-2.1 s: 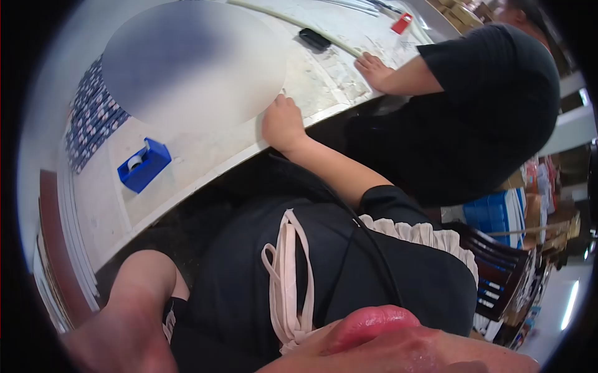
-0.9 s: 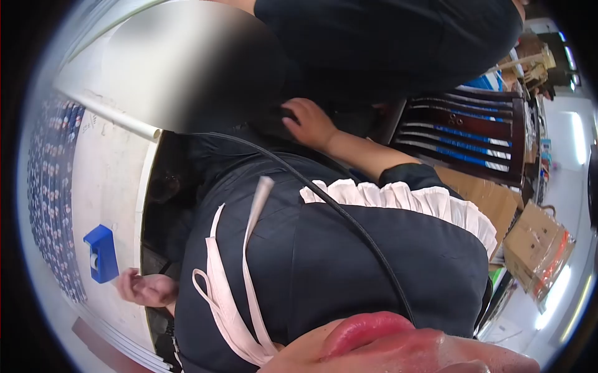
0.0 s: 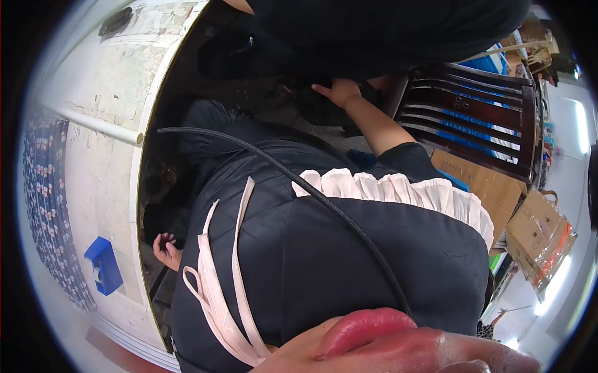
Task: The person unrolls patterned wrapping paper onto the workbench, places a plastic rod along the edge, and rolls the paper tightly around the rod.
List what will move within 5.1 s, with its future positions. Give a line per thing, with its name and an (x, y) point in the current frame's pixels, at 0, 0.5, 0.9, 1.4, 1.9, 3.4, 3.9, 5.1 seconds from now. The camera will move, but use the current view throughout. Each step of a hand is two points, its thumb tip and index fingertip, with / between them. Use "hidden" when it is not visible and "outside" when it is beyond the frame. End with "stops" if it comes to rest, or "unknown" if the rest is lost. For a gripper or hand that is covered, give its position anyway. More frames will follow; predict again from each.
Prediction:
black stool: (335, 104) (321, 96) (303, 84) (299, 78) hidden hidden hidden hidden
left hand: (167, 241)/(158, 234) (164, 246)/(156, 238) (164, 245)/(157, 238) (169, 241)/(159, 238) (168, 242)/(159, 240) (121, 263)/(110, 265) stops
right hand: (313, 88)/(330, 68) (286, 99)/(304, 74) (286, 111)/(276, 92) (285, 101)/(282, 92) (284, 100)/(282, 93) (147, 174)/(137, 163) (183, 191)/(163, 173) (248, 136)/(248, 127)

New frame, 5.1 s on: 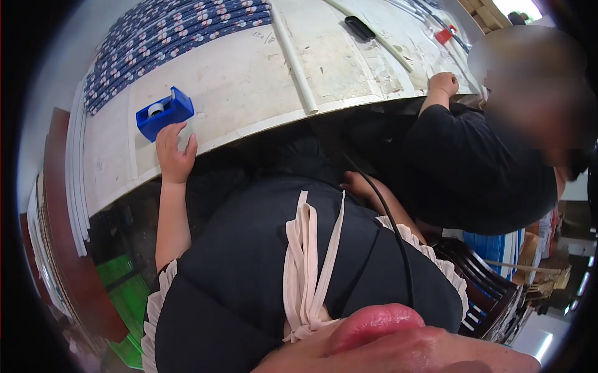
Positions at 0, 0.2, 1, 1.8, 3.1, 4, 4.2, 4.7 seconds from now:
cream plastic rod: (291, 54) (291, 54) (288, 35) (308, 24) hidden (309, 40) stops
left hand: (192, 135)/(185, 123) (192, 135)/(185, 124) (195, 135)/(186, 123) (156, 125)/(130, 120) (164, 117)/(143, 109) stops
right hand: (344, 186)/(346, 180) (375, 164)/(370, 161) (309, 84)/(316, 77) (335, 85)/(337, 77) (333, 77)/(338, 73) stops

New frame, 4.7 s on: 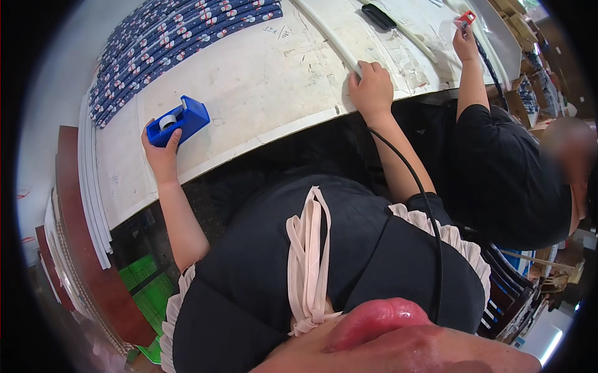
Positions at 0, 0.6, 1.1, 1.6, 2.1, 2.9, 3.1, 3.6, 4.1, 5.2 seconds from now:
cream plastic rod: (330, 35) (330, 35) (330, 34) (340, 33) (350, 32) (337, 23) stops

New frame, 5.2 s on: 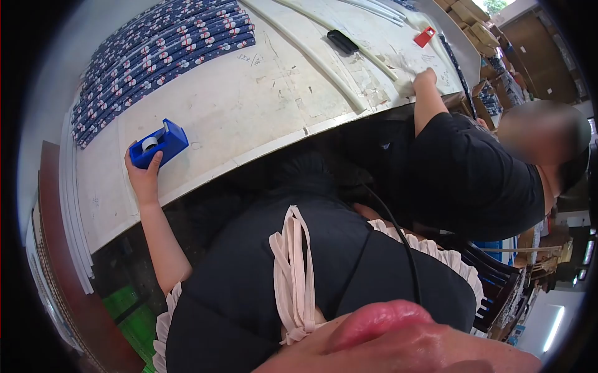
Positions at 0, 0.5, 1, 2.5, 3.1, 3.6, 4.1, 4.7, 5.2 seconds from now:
blue tape dispenser: (159, 145) (158, 145) (158, 146) (298, 82) (323, 72) (323, 74) (324, 74) (344, 77) (343, 71)
left hand: (160, 150)/(136, 143) (159, 150)/(135, 143) (167, 154)/(138, 144) (213, 115)/(199, 97) stops
right hand: (348, 209)/(349, 206) (363, 190)/(365, 192) (295, 116)/(297, 103) (300, 102)/(319, 90) (327, 88)/(348, 78) (331, 98)/(351, 93) (325, 91)/(345, 86) (342, 92)/(362, 88) (340, 85)/(364, 83)

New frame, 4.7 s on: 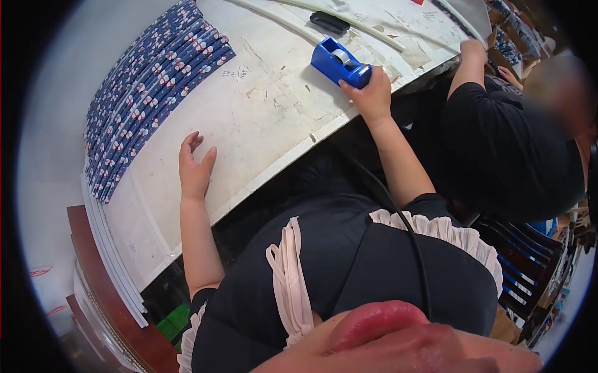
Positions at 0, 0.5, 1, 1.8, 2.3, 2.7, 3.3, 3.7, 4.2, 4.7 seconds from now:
white-backed wrapping paper sheet: hidden hidden hidden (108, 257) (108, 257) (108, 257) (108, 257) (108, 257) (100, 245) (97, 242)
left hand: (215, 149)/(197, 134) (215, 149)/(198, 134) (148, 157)/(126, 146) (132, 242)/(114, 244) (127, 255)/(116, 251) (124, 262)/(114, 258) (122, 267)/(107, 267) (120, 268)/(107, 273) (115, 274)/(112, 282) (114, 273)/(110, 279)

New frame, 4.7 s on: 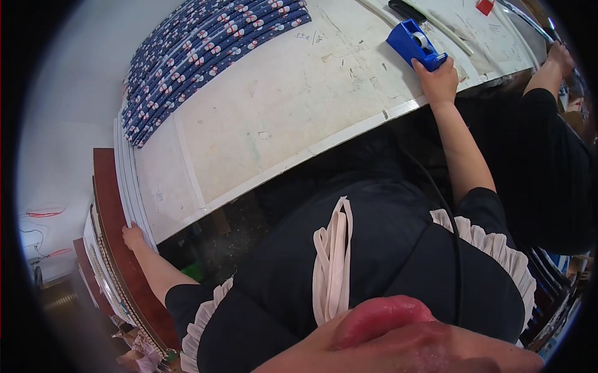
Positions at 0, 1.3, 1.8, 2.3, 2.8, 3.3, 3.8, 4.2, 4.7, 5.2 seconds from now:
white-backed wrapping paper sheet: (121, 185) (101, 166) (290, 140) (280, 144) (277, 146) (281, 151) (207, 79) (255, 123) (257, 112) (258, 109)
left hand: (132, 220)/(126, 227) (133, 211)/(131, 216) (218, 194)/(209, 190) (232, 181)/(223, 171) (224, 170)/(221, 164) (213, 189)/(210, 176) (109, 191)/(101, 175) (215, 211)/(214, 194) (222, 185)/(201, 170) (258, 166)/(242, 143)
right hand: (414, 60)/(442, 59) (414, 61)/(441, 59) (367, 107)/(372, 74) (342, 118)/(340, 101) (340, 115)/(340, 105) (366, 102)/(355, 98) (396, 3)/outside (389, 122)/(380, 110) (356, 117)/(354, 85) (355, 118)/(348, 87)

